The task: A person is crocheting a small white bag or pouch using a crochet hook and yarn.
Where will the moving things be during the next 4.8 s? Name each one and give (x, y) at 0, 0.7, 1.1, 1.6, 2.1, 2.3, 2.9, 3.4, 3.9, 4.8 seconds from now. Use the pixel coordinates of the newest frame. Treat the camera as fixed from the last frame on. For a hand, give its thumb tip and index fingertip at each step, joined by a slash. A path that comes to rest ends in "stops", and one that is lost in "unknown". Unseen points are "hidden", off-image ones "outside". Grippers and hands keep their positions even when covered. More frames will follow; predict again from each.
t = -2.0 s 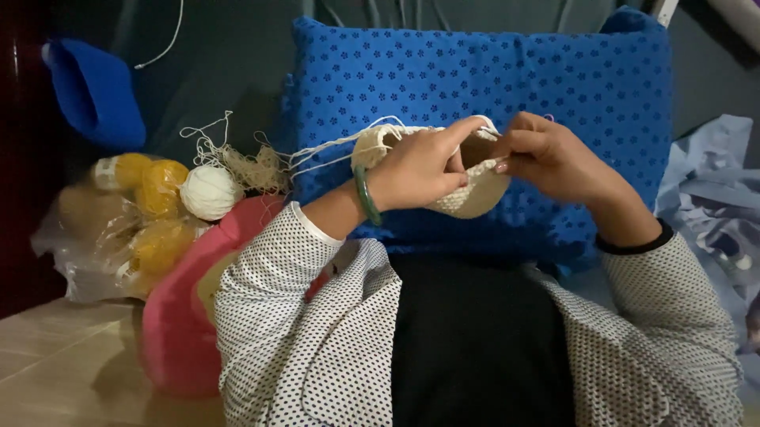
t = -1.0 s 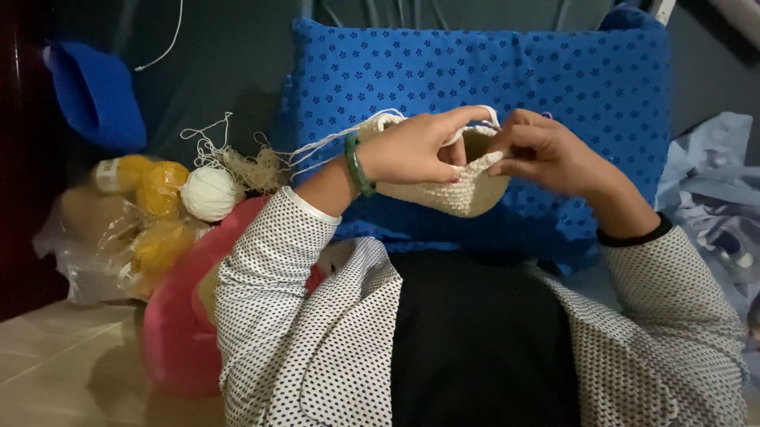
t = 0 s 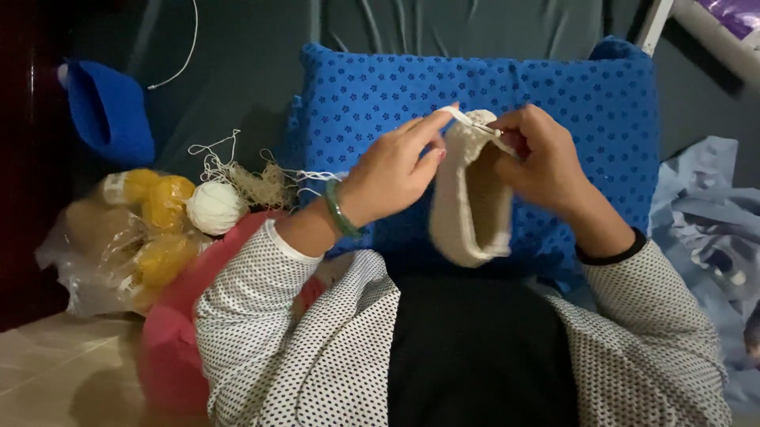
cream crocheted pouch: (471, 190) (476, 182) (474, 186) (475, 187) (464, 205) (464, 215) (462, 220) (463, 219) (462, 220) (463, 180)
crochet hook with pink handle: (489, 130) (498, 133) (505, 137) (501, 146) (505, 147) (497, 155) (487, 162) (486, 157) (478, 165) hidden
white working yarn strands: (321, 176) (350, 144) (350, 150) (346, 149) (352, 151) (349, 151) (344, 154) (344, 154) (341, 153) (351, 155)
left hand: (435, 155)/(452, 110) (450, 155)/(444, 107) (479, 142)/(474, 144) (467, 169)/(460, 147) (461, 162)/(480, 117) (463, 167)/(479, 120) (453, 165)/(473, 127) (457, 173)/(470, 125) (454, 170)/(469, 127) (464, 157)/(474, 147)
right hand: (503, 148)/(495, 124) (487, 145)/(496, 121) (485, 167)/(498, 127) (491, 166)/(493, 134) (491, 166)/(495, 141) (487, 172)/(485, 157) (481, 182)/(477, 171) (494, 161)/(480, 144) (499, 170)/(478, 166) (491, 178)/(477, 168)

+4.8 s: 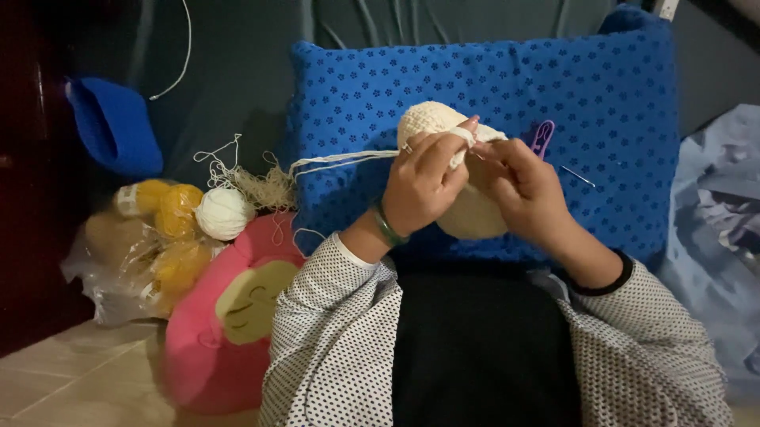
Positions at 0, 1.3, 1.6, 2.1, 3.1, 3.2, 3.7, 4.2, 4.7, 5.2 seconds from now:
cream crocheted pouch: (463, 176) (471, 208) (470, 209) (454, 213) (459, 219) stops
crochet hook with pink handle: hidden (484, 172) (489, 165) (497, 151) (522, 161) (523, 162) (525, 169) (523, 168) (525, 175) (520, 171)
left hand: (463, 151)/(472, 141) (462, 182)/(464, 122) (465, 169)/(469, 121) (476, 162)/(495, 124) (507, 170)/(514, 118) (506, 171)/(515, 120) (498, 176)/(522, 134) (497, 175)/(520, 131) (490, 177)/(511, 149) (495, 177)/(525, 146)
right hand: (493, 170)/(478, 160) (501, 190)/(493, 181) (515, 186)/(494, 173) (511, 163)/(487, 138) (527, 166)/(526, 164) (529, 166)/(528, 172) (536, 172)/(540, 181) (532, 180)/(533, 183) (545, 182)/(548, 183) (532, 178)/(533, 185)

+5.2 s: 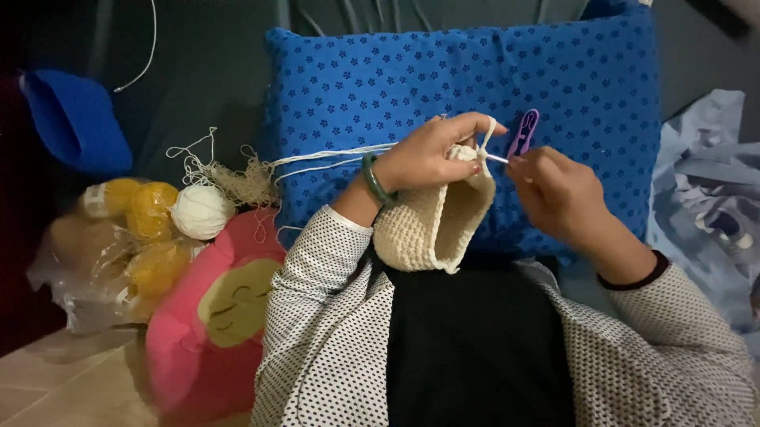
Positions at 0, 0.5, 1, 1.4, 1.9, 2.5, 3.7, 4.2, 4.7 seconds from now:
left hand: (477, 166)/(506, 134) (478, 165)/(505, 125) (476, 169)/(503, 130) (470, 172)/(496, 145) (483, 168)/(506, 120) (482, 169)/(504, 120) (481, 174)/(498, 129) (466, 174)/(491, 148) (478, 160)/(495, 120)
right hand: (514, 167)/(515, 173) (510, 170)/(510, 169) (519, 164)/(519, 174) (523, 174)/(526, 175) (513, 169)/(496, 146) (514, 170)/(498, 147) (534, 163)/(503, 152) (523, 179)/(504, 165) (510, 164)/(492, 141)

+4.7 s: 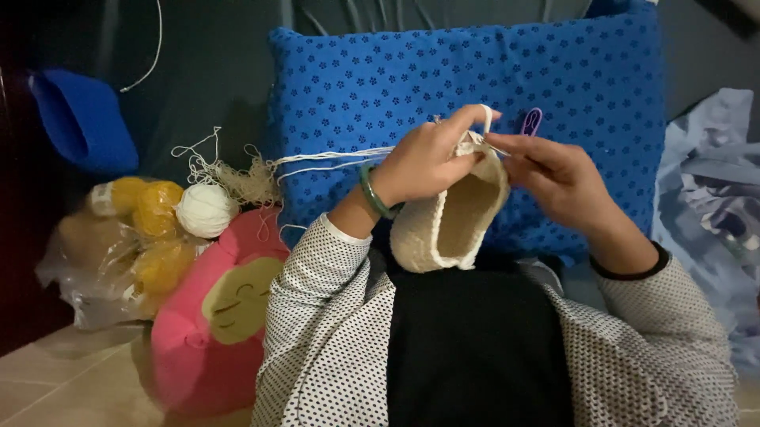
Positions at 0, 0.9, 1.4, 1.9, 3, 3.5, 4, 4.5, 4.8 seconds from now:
cream crocheted pouch: (451, 208) (461, 179) (455, 172) (455, 171) (453, 170) (453, 172) (458, 196) (438, 197) (440, 193)
crochet hook with pink handle: (501, 152) hidden hidden (478, 149) (477, 151) (475, 149) (485, 153) (495, 156) (471, 142)
left hand: (480, 160)/(497, 119) (452, 144)/(459, 117) (457, 145)/(472, 129) (452, 157)/(447, 113) (458, 149)/(454, 132) (458, 152)/(445, 117) (449, 168)/(451, 105) (457, 160)/(470, 119) (460, 154)/(468, 123)
right hand: (513, 164)/(495, 140) (505, 167)/(475, 156) (480, 174)/(467, 159) (487, 162)/(471, 141) (482, 164)/(476, 141) (476, 159)/(479, 137) (499, 171)/(480, 149) (512, 167)/(486, 142) (509, 158)/(480, 137)

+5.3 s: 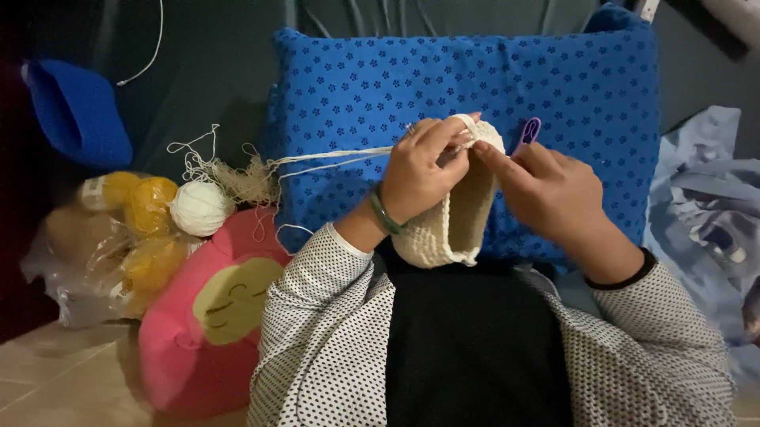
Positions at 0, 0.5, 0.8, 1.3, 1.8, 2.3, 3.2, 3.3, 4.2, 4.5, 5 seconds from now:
cream crocheted pouch: (451, 199) (458, 189) (456, 188) (438, 198) (458, 187) (456, 183) (460, 179) (460, 177) (455, 169) stops
left hand: (467, 149)/(474, 131) (462, 152)/(466, 136) (459, 152)/(463, 118) (461, 153)/(467, 118) (459, 154)/(466, 135) (460, 153)/(468, 144) (472, 156)/(471, 136) (469, 155)/(467, 141) (470, 150)/(474, 139) (473, 150)/(480, 143) (463, 143)/(478, 133)
right hand: (508, 165)/(484, 154) (505, 173)/(479, 151) (508, 168)/(476, 151) (508, 160)/(488, 143) (503, 171)/(475, 161) (496, 181)/(476, 164) (490, 167)/(481, 161) (494, 167)/(486, 163) (484, 179)/(480, 161) (494, 176)/(490, 158) (498, 174)/(489, 139)

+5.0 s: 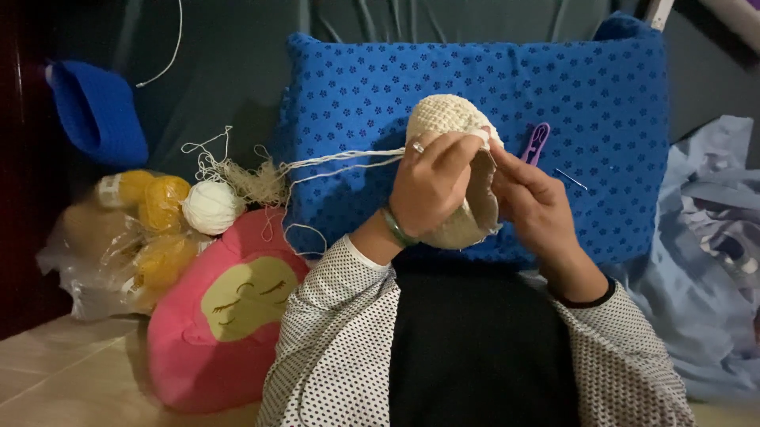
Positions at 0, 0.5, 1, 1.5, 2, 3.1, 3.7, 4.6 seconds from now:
left hand: (470, 148)/(485, 138) (460, 150)/(464, 113) (464, 153)/(464, 112) (471, 149)/(468, 118) (470, 148)/(468, 125) (476, 145)/(480, 133) (478, 147)/(481, 131) (476, 147)/(471, 126)
right hand: (504, 179)/(494, 145) (503, 163)/(490, 127) (508, 158)/(489, 124) (506, 165)/(487, 135) (506, 172)/(485, 137) (513, 173)/(487, 134) (515, 173)/(485, 136) (505, 170)/(491, 143)

